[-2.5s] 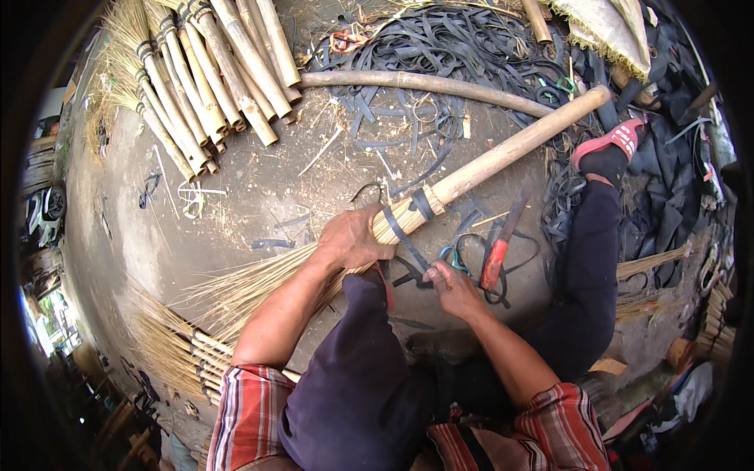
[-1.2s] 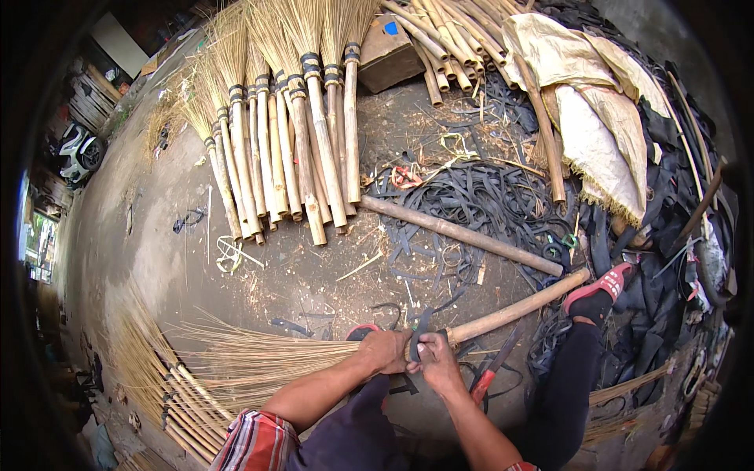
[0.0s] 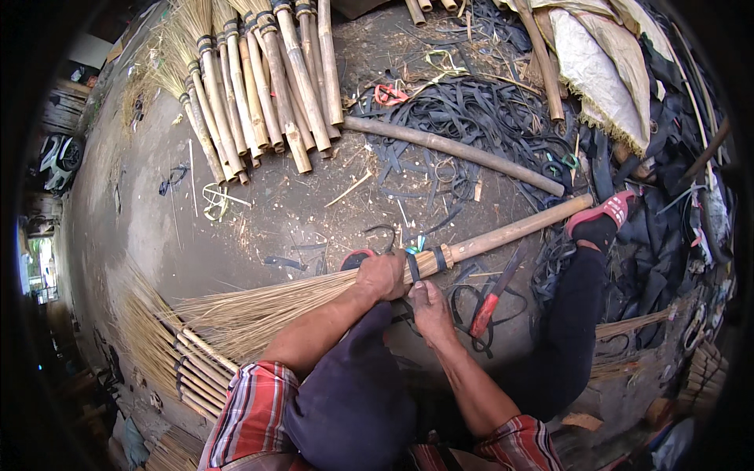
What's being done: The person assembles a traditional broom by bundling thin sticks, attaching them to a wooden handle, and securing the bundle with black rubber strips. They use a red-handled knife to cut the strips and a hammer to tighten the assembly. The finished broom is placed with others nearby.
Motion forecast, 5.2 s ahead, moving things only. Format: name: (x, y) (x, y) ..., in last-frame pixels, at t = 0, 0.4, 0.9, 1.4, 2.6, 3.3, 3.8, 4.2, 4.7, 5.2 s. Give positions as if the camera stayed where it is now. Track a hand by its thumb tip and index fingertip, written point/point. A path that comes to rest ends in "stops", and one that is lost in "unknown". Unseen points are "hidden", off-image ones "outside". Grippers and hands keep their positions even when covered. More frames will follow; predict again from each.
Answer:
black rubber strip: (413, 268) (415, 273) (416, 275) (412, 274) (420, 288) (410, 283) (418, 275) (422, 276) (419, 270) (418, 266)
left hand: (404, 286)/(394, 264) (408, 298)/(408, 274) (408, 298)/(405, 277) (403, 287)/(394, 267) (414, 275)/(394, 254) (422, 293)/(423, 283) (415, 291)/(401, 266) (420, 290)/(405, 262) (416, 282)/(402, 257) (419, 280)/(402, 257)
right hand: (419, 283)/(414, 295) (419, 276)/(413, 290) (422, 281)/(412, 296) (412, 285)/(404, 296) (439, 341)/(436, 352) (427, 280)/(427, 269) (420, 265)/(420, 245) (431, 266)/(429, 259) (435, 279)/(437, 282) (423, 287)/(431, 287)

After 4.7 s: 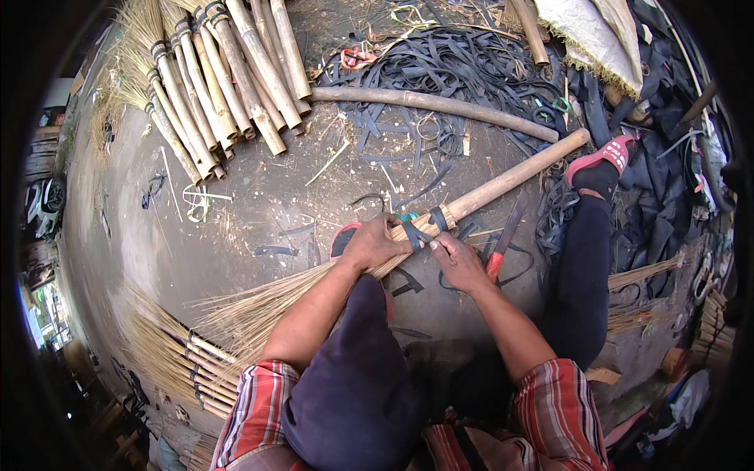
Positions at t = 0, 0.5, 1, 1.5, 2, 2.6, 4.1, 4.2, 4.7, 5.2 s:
stick broom with bamboo handle: (418, 231) (419, 228) (420, 229) (423, 226) (420, 224) (331, 135) (178, 54) (174, 54) (176, 45) (176, 45)
black rubber strip: (415, 237) (422, 237) (423, 239) (421, 239) (413, 231) (313, 135) (153, 52) (150, 51) (153, 45) (153, 45)
left hand: (414, 250)/(395, 225) (416, 248)/(395, 226) (419, 248)/(395, 233) (417, 230)/(396, 220) (410, 246)/(389, 220) (332, 167)/(328, 163) (222, 146)/(238, 154) (223, 149)/(237, 158) (280, 196)/(283, 198) (323, 199)/(323, 198)
right hand: (433, 244)/(436, 247) (421, 255)/(430, 253) (423, 249)/(433, 244) (425, 249)/(434, 239) (434, 238)/(439, 219) (366, 168)/(371, 120) (493, 168)/(497, 150) (506, 184)/(507, 167) (531, 235)/(535, 208) (582, 282)/(588, 268)

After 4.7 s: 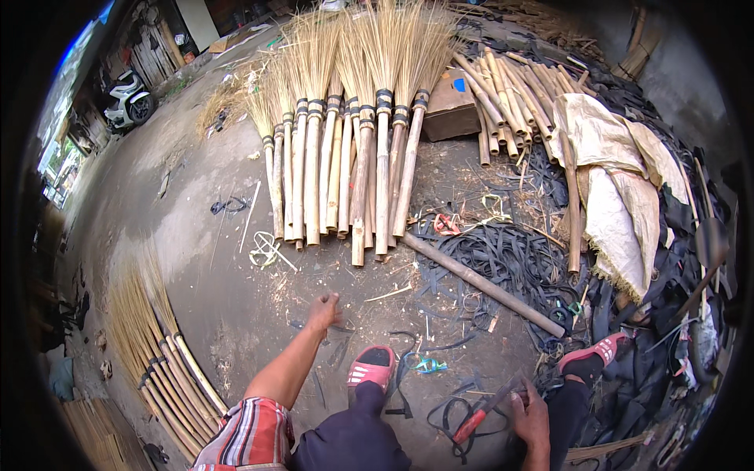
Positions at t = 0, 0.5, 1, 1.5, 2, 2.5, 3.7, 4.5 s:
bunch of loose thin sticks: (607, 449) (607, 449) (607, 449) (584, 446) outside outside outside (688, 394)
left hand: (336, 294)/(334, 296) (380, 318)/(375, 316) (439, 261)/(420, 242) (411, 305)/(401, 290) (427, 305)/(416, 293) (427, 300)/(417, 289) (430, 300)/(421, 289) unknown
right hand: (516, 399)/(526, 381) (545, 442)/(554, 433) (541, 428)/(547, 420) (555, 437)/(552, 456) outside outside outside (557, 439)/(607, 420)

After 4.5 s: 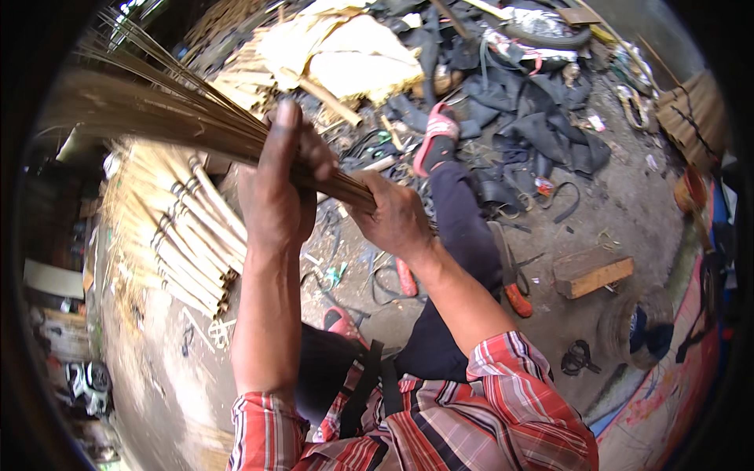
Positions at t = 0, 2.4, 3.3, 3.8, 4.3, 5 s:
bunch of loose thin sticks: (218, 127) hidden hidden hidden hidden (441, 164)
white woven sack: (342, 53) (342, 53) (361, 16) (350, 39) stops
tied bundle of thin sticks: hidden (375, 93) (375, 93) (374, 94) (371, 66) (384, 132)
left hand: (278, 117)/(300, 119) (285, 188)/(273, 185) (289, 194)/(277, 194) (290, 194)/(277, 193) (291, 191)/(278, 191) (267, 233)/(268, 235)
right hand: (341, 216)/(350, 165) (362, 117)/(368, 114) (351, 41)/(358, 43) (340, 107)/(363, 100) (338, 90)/(358, 82) (356, 200)/(366, 178)

